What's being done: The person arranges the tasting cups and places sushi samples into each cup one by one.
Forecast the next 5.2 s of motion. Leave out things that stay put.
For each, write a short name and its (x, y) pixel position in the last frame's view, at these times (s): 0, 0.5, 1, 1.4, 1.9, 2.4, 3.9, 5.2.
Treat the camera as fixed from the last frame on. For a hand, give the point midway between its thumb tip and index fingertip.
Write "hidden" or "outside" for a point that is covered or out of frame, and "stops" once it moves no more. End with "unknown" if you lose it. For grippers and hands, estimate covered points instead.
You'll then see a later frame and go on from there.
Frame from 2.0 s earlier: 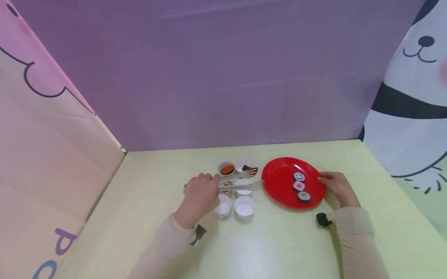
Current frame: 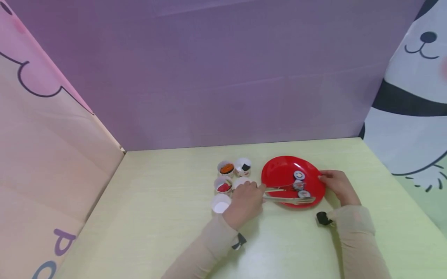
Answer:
metal serving tongs: (272, 195) (273, 194) (273, 194) (273, 195) (267, 191) (257, 188) (218, 184) (214, 187)
round sushi roll with dark center: (304, 195) (303, 195) (303, 194) (303, 193) (297, 188) (288, 184) (248, 179) (243, 185)
left hand: (265, 196) (266, 198) (265, 199) (264, 199) (260, 195) (251, 191) (213, 187) (208, 190)

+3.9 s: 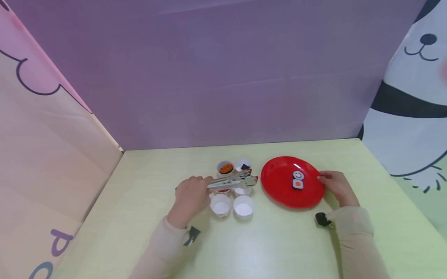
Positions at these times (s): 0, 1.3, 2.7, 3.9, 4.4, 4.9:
metal serving tongs: (217, 184) (214, 187) (216, 184) (217, 182) (242, 182) (264, 185)
round sushi roll with dark center: (247, 179) (242, 186) (243, 188) (242, 191) (242, 191) hidden
left hand: (213, 187) (208, 191) (207, 190) (210, 186) (238, 182) (256, 187)

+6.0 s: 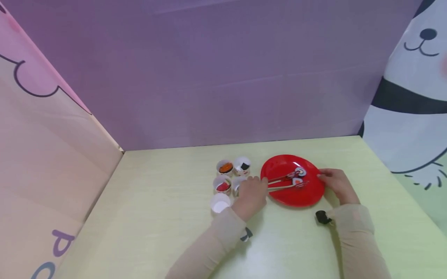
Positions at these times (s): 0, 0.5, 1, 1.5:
metal serving tongs: (273, 185) (272, 185) (262, 187) (249, 185)
square sushi roll with orange center: (298, 181) (295, 182) (290, 183) (278, 179)
left hand: (265, 191) (262, 191) (254, 191) (243, 189)

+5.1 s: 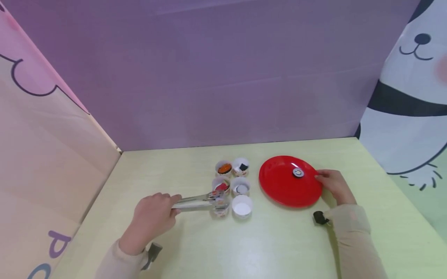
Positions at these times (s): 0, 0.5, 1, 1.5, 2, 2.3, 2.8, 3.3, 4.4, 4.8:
metal serving tongs: (185, 204) (187, 202) (187, 202) (186, 202) (195, 197) (208, 194) (230, 189) (249, 188) (275, 183) (277, 183)
left hand: (180, 207) (181, 205) (181, 206) (180, 208) (190, 199) (203, 196) (226, 191) (244, 192) (268, 189) (271, 189)

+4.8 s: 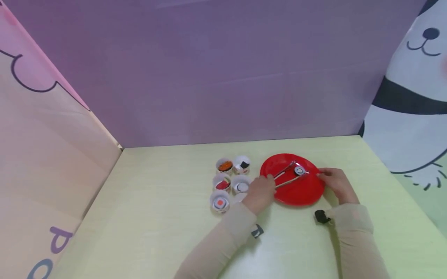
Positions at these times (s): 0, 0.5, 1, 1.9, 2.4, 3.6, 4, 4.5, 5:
metal serving tongs: (278, 181) (278, 183) (277, 181) (268, 178) (252, 181) (215, 194) (208, 199) (204, 203) (205, 203)
round sushi roll with multicolored center: (300, 170) (299, 170) (299, 170) (297, 169) (284, 173) (251, 187) (246, 195) (243, 201) (244, 203)
left hand: (272, 187) (273, 190) (270, 188) (259, 185) (247, 185) (210, 197) (203, 202) stops

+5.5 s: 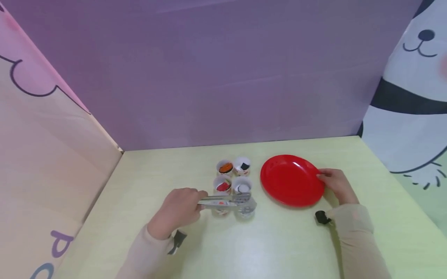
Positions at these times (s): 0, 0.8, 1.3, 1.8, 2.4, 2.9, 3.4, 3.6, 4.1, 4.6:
metal serving tongs: (210, 201) (202, 195) (198, 183) (183, 167) (182, 176) (188, 183) (189, 186) (190, 188) (195, 191) (196, 192)
left hand: (204, 204) (199, 198) (194, 187) (180, 175) (180, 177) (185, 182) (188, 185) (190, 188) (195, 199) (199, 202)

